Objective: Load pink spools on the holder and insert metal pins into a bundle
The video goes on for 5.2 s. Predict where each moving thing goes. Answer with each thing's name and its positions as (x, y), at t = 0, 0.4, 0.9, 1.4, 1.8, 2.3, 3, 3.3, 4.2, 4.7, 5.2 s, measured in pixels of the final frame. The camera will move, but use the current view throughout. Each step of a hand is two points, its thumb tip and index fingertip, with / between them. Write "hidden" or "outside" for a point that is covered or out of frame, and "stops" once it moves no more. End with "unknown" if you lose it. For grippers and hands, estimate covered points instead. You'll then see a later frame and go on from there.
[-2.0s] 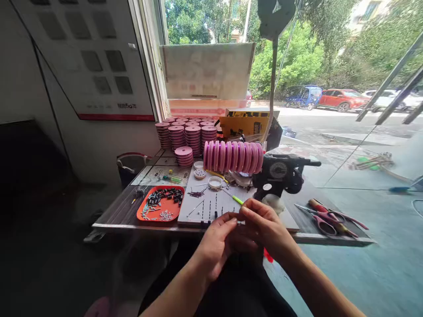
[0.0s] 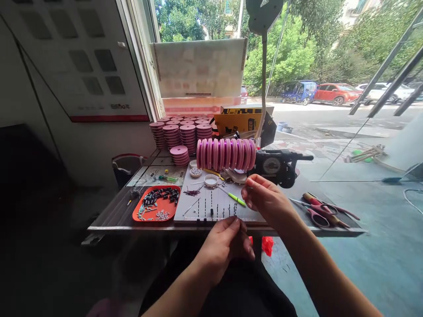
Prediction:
fishing line rig with black beads: (236, 212) (235, 218) (235, 218) (234, 217) (245, 191) (236, 210) (236, 216) (235, 216) (235, 213) (239, 210) (240, 213)
left hand: (245, 218)/(245, 233) (241, 227)/(245, 243) (245, 255)/(250, 241) (252, 247)/(257, 231) (256, 184)/(253, 193) (249, 214)/(244, 222) (243, 222)/(242, 233) (242, 224)/(242, 235) (240, 217)/(244, 215) (245, 210)/(249, 211) (247, 217)/(251, 218)
right hand: (248, 180)/(250, 187) (248, 180)/(251, 187) (249, 179)/(251, 186) (249, 180)/(251, 185) (248, 181)/(253, 189) (246, 184)/(250, 191) (245, 183)/(250, 190) (246, 182)/(250, 190) (245, 186)/(252, 194) (243, 204)/(246, 212) (243, 210)/(246, 216)

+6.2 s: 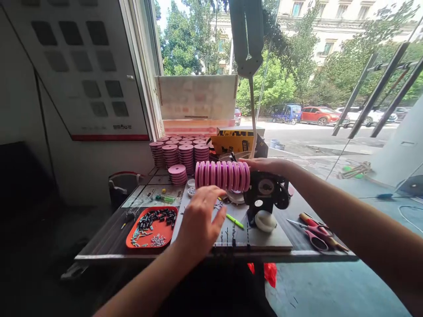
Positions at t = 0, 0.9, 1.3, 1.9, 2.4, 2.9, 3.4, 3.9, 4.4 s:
left hand: (223, 208)/(228, 196) (219, 163)/(214, 166) (226, 172)/(224, 166) unknown

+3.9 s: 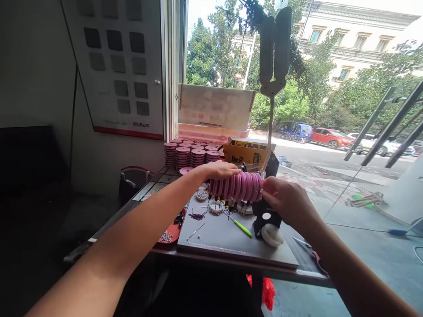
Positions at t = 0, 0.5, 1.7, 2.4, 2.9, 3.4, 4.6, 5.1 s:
left hand: (242, 171)/(239, 173) (241, 166)/(238, 172) (241, 169)/(239, 173) (258, 191)/(248, 176) (258, 184)/(245, 178) (255, 179)/(245, 177) (257, 172)/(244, 180) (254, 176)/(244, 183)
right hand: (266, 192)/(266, 193) (238, 193)/(236, 192) (258, 198)/(255, 194) (264, 194)/(258, 178) (220, 220)/(223, 216) (220, 218)/(223, 217) (265, 195)/(262, 197) (266, 195)/(264, 198)

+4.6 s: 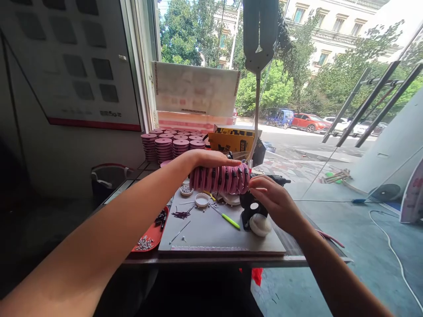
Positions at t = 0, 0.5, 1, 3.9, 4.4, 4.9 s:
green-handled needle tool: (231, 221) (231, 221) (231, 221) (214, 224) stops
right hand: (250, 190)/(247, 193) (252, 190)/(250, 193) (252, 191)/(250, 196) (230, 234)/(225, 236) (281, 215)/(273, 219) (222, 227)/(219, 225)

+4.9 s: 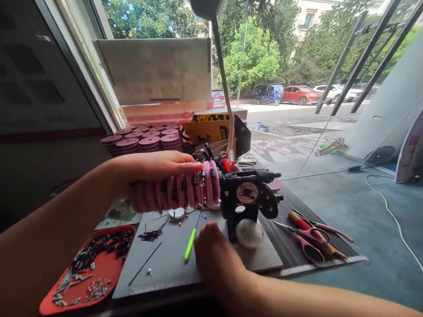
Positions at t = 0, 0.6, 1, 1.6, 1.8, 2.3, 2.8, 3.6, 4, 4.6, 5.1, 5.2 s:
row of pink foam spools: (176, 188) (183, 196) (174, 190) (181, 194) (184, 193) (181, 194) (181, 195) (183, 194) (183, 192) stops
left hand: (206, 168)/(195, 178) (205, 179)/(193, 187) (204, 169)/(189, 179) (206, 176)/(193, 185) (207, 177)/(195, 185) (206, 176)/(192, 186) (206, 178)/(194, 187) (206, 178)/(195, 186) (203, 177)/(195, 183) (201, 177)/(199, 178) stops
right hand: (201, 249)/(198, 246) (202, 225)/(203, 215) (191, 230)/(190, 219) (205, 242)/(205, 230) (210, 247)/(210, 232) (201, 246)/(206, 238) (205, 223)/(211, 214) (205, 212)/(209, 206) (199, 218)/(208, 215) (208, 210)/(212, 214) stops

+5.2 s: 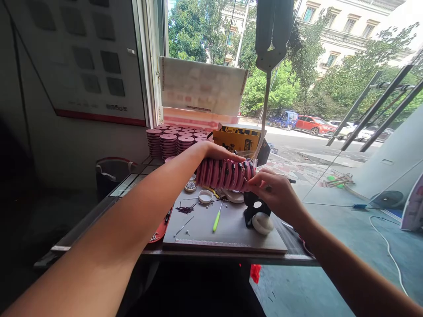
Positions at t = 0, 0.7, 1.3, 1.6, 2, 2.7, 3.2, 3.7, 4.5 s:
right hand: (248, 185)/(249, 188) (226, 205)/(224, 212) (249, 184)/(248, 192) (244, 179)/(245, 186) (243, 177)/(242, 183) (242, 180)/(242, 185) (244, 179)/(243, 185) (240, 186)/(239, 191) (240, 189)/(239, 194)

